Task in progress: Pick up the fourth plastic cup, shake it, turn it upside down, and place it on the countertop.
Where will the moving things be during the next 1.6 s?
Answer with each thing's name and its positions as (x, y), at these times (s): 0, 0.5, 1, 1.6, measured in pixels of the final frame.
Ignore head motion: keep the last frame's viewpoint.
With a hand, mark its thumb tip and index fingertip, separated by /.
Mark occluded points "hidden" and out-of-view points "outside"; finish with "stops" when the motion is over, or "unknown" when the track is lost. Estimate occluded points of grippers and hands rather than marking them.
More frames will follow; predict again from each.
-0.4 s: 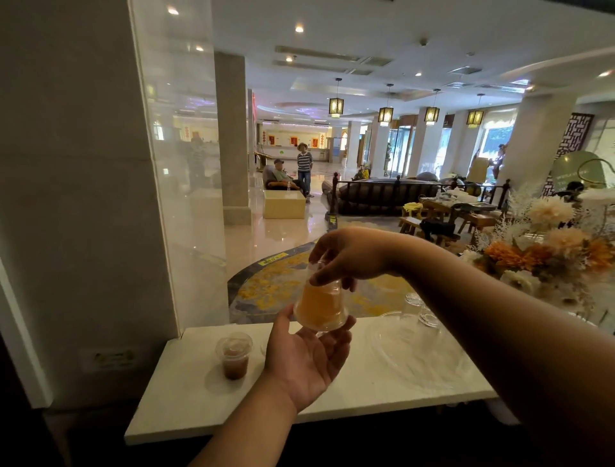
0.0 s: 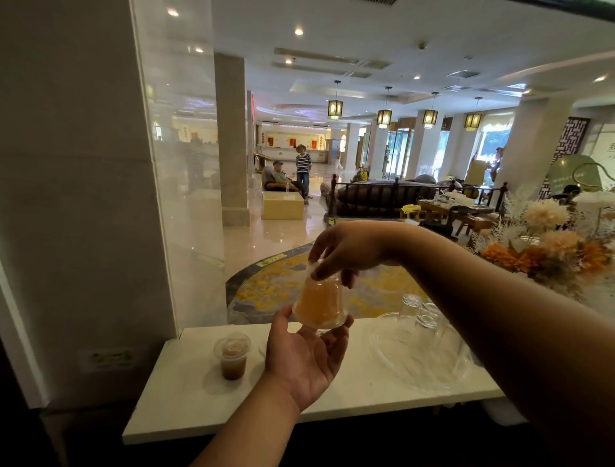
clear plastic cup of orange drink: (321, 299) (328, 303) (335, 305) (371, 339)
left hand: (301, 299)/(345, 314) (309, 305)/(354, 319) (314, 300)/(354, 318) (388, 339)/(370, 309)
right hand: (315, 273)/(310, 260) (326, 276)/(319, 265) (341, 282)/(330, 267) (379, 360)/(371, 349)

